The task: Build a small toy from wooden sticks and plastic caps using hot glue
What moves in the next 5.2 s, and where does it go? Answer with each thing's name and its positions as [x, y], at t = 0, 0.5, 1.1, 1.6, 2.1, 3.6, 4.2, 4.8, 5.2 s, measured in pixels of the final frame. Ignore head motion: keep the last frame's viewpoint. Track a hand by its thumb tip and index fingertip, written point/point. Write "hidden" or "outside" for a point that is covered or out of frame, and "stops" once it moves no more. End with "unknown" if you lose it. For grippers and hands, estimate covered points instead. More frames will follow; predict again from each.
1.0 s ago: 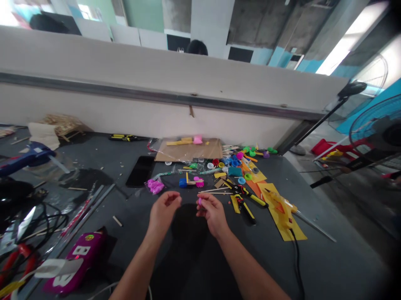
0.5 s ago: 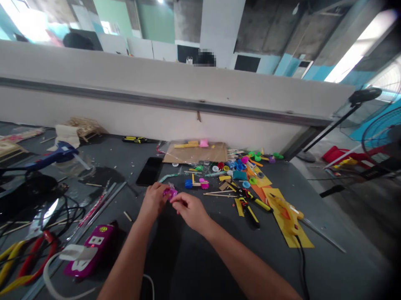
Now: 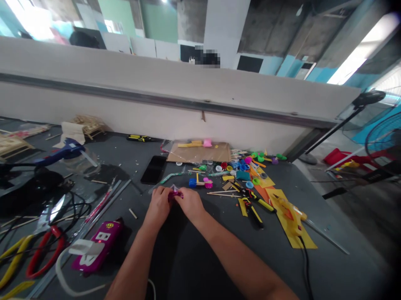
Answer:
pink clay in clear plastic wrapper: [174, 195] [174, 196] [171, 188] stops
left hand: [171, 198]/[174, 193] [173, 197]/[176, 193] [172, 189]/[171, 180] [199, 190]/[208, 182] [201, 190]/[215, 185] [210, 201]/[209, 200] [209, 201]/[211, 205] [213, 203]/[212, 206] [213, 204]/[214, 204]
right hand: [176, 197]/[177, 193] [179, 194]/[179, 199] [192, 208]/[194, 209] [204, 209]/[201, 192] [199, 221]/[208, 189] [210, 205]/[207, 197] [207, 206]/[208, 202] [209, 207]/[207, 202] [212, 204]/[207, 201]

